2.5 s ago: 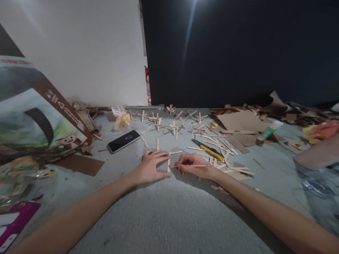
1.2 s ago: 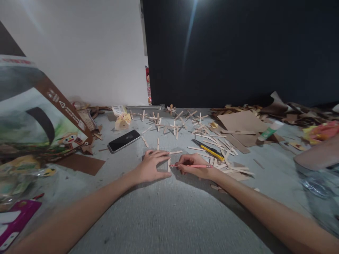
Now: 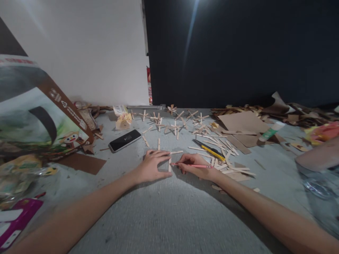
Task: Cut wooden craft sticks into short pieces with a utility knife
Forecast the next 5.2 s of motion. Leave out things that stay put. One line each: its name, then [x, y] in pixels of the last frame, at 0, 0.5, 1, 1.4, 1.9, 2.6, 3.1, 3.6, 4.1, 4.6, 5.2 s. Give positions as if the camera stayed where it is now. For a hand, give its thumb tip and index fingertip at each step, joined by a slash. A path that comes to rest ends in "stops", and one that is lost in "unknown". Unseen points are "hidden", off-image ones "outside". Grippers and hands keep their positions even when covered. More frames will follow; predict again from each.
pink pencil: [193, 167] [193, 166] [193, 166] [194, 167] [193, 166] [193, 166] [193, 167] [195, 163] [196, 164] [196, 163] [198, 160]
wooden craft stick: [170, 165] [170, 165] [170, 165] [170, 165] [170, 165] [170, 165] [170, 165] [170, 165] [167, 167] [170, 157] [170, 159]
left hand: [172, 176]/[173, 158] [172, 176]/[173, 158] [172, 176]/[174, 159] [172, 176]/[174, 158] [172, 176]/[174, 158] [172, 176]/[174, 159] [172, 176]/[173, 158] [172, 174]/[173, 160] [160, 162]/[167, 163] [154, 157]/[162, 157] [164, 163]/[173, 163]
right hand: [177, 167]/[179, 169] [177, 167]/[179, 169] [177, 168]/[179, 170] [177, 168]/[179, 170] [177, 169]/[180, 171] [177, 168]/[179, 170] [177, 169]/[179, 170] [180, 160]/[180, 163] [181, 159]/[178, 162] [182, 157]/[179, 160] [185, 153]/[181, 155]

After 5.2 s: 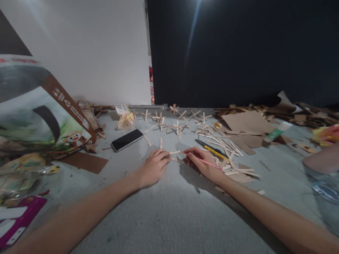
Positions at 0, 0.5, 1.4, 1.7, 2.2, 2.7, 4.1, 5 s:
pink pencil: [201, 160] [199, 167] [197, 167] [197, 167] [198, 167] [198, 167] [200, 165] [199, 170]
wooden craft stick: [173, 159] [174, 160] [174, 161] [174, 161] [174, 161] [174, 162] [173, 163] [169, 165]
left hand: [166, 163]/[175, 163] [167, 165]/[174, 165] [167, 166]/[174, 165] [165, 165]/[174, 165] [166, 165]/[174, 165] [166, 165]/[174, 165] [164, 162]/[173, 162] [162, 156]/[166, 158]
right hand: [187, 153]/[184, 155] [183, 163]/[179, 164] [180, 165]/[183, 169] [179, 164]/[182, 168] [179, 164]/[183, 168] [180, 164]/[183, 169] [184, 156]/[183, 158] [183, 159]/[181, 158]

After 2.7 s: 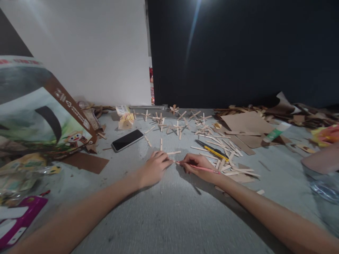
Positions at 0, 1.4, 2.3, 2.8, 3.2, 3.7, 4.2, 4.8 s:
wooden craft stick: [174, 162] [174, 163] [169, 165] [169, 165] [169, 167] [172, 170] stops
left hand: [166, 165]/[175, 165] [164, 162]/[173, 162] [163, 156]/[167, 158] [165, 161]/[166, 162] [171, 170]/[168, 166] [174, 174]/[173, 168] [175, 179]/[175, 167] [175, 180]/[176, 166]
right hand: [180, 164]/[183, 168] [184, 156]/[184, 158] [184, 159]/[181, 158] [184, 159]/[181, 159] [183, 160]/[181, 160] [182, 162]/[180, 163] [181, 170]/[182, 173] [180, 170]/[184, 175]

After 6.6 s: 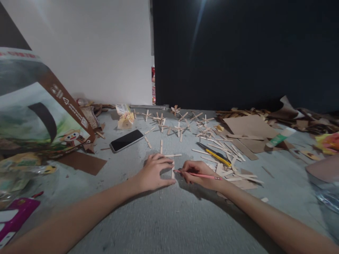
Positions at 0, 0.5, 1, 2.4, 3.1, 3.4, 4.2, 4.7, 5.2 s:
pink pencil: [199, 175] [200, 174] [185, 177] stops
yellow and black utility knife: [216, 155] [216, 155] [216, 155] [185, 162] [188, 177] [192, 178] stops
wooden craft stick: [173, 171] [173, 171] [172, 169] [162, 159] [168, 174] [165, 180] [173, 180] stops
left hand: [175, 183]/[176, 169] [175, 183]/[177, 163] [175, 182]/[176, 161] [168, 164]/[164, 148] [175, 178]/[168, 173] [169, 171]/[169, 174] [171, 182]/[169, 182] stops
right hand: [181, 174]/[186, 177] [183, 169]/[182, 170] [187, 165]/[178, 163] [184, 166]/[181, 167] [190, 180]/[178, 173] [189, 177]/[185, 180] [193, 179]/[188, 180] [190, 181]/[187, 183] [190, 180]/[187, 182]

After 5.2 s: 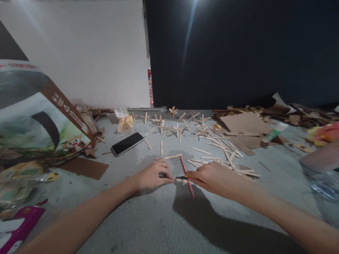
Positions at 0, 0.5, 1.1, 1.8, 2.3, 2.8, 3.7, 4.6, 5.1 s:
yellow and black utility knife: [192, 179] [191, 179] [191, 179] [191, 182] [190, 184] [187, 182] [175, 161] [172, 166] [171, 167]
wooden craft stick: [177, 180] [177, 181] [177, 181] [177, 181] [178, 183] [172, 180] [160, 154] stops
left hand: [174, 182]/[173, 183] [176, 183]/[172, 183] [175, 182]/[171, 183] [174, 181]/[171, 181] [173, 178]/[171, 173] [159, 155]/[162, 155] [167, 162]/[164, 147] [168, 160]/[164, 153] [167, 159]/[163, 154]
right hand: [192, 179]/[189, 180] [191, 180]/[189, 181] [191, 180]/[189, 181] [195, 182]/[193, 185] [199, 185]/[191, 188] [193, 183]/[186, 187] [174, 162]/[170, 161] [177, 168]/[167, 164] [178, 171]/[167, 162]

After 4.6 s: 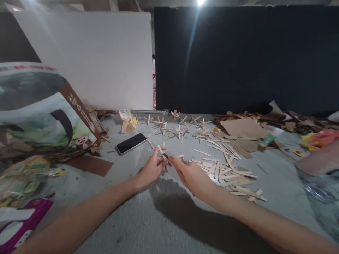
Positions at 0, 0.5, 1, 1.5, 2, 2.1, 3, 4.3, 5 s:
left hand: [171, 158]/[167, 153] [171, 158]/[166, 153] [171, 159]/[168, 155] [171, 162]/[169, 157] [168, 161]/[168, 158] [169, 161]/[168, 157] [171, 164]/[171, 159] [172, 165]/[169, 159] [171, 163]/[168, 157]
right hand: [179, 166]/[170, 163] [181, 169]/[170, 161] [181, 171]/[170, 164] [183, 177]/[170, 165] [183, 178]/[170, 163] [183, 176]/[171, 165] [184, 172]/[172, 165] [181, 177]/[170, 167] [180, 180]/[168, 165]

